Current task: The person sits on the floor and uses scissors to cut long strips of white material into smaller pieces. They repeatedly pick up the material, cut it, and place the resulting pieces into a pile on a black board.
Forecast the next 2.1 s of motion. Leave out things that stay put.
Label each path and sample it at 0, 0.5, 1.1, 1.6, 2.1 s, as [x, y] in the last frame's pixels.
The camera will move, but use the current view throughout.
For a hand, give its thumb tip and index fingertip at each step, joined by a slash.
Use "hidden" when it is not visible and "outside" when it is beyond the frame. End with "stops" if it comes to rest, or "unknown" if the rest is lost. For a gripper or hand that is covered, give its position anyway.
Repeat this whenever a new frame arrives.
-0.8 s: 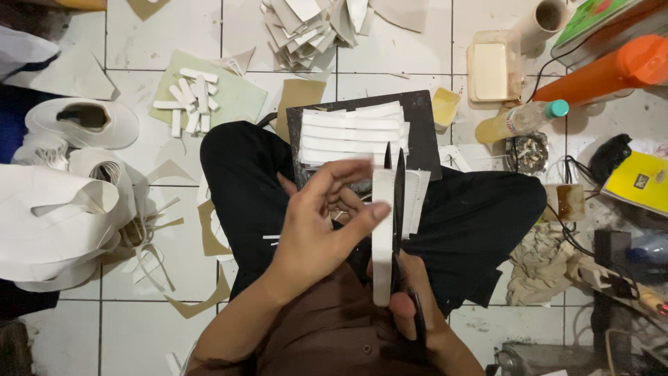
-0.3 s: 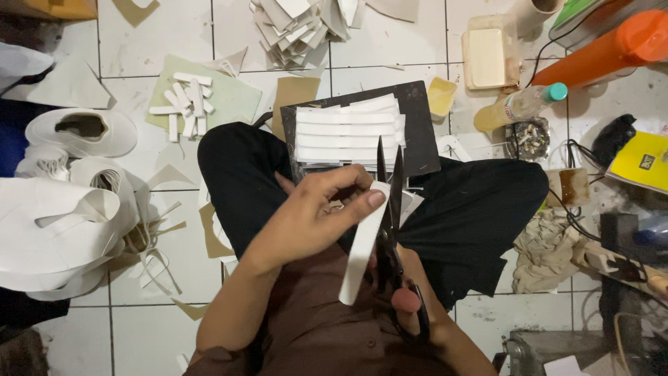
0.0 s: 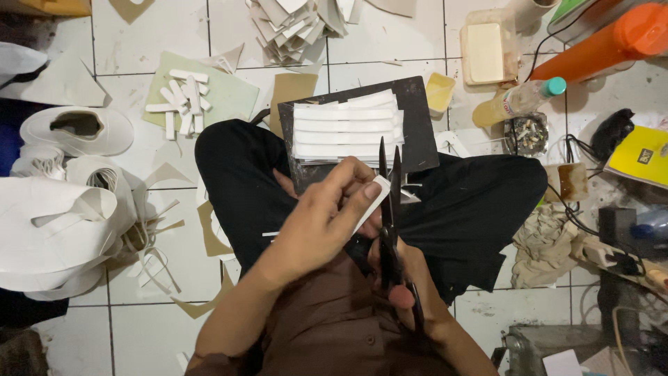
large black scissors: [391, 238] [405, 247] [410, 265] [412, 268] [425, 154]
left hand: [378, 195]/[376, 202] [395, 219]/[395, 217] [401, 230]/[401, 227] [389, 235]/[369, 237] [329, 231]/[333, 203]
right hand: [400, 295]/[384, 276] [390, 289]/[383, 268] [405, 317]/[395, 276] [445, 319]/[422, 313] [374, 210]/[395, 190]

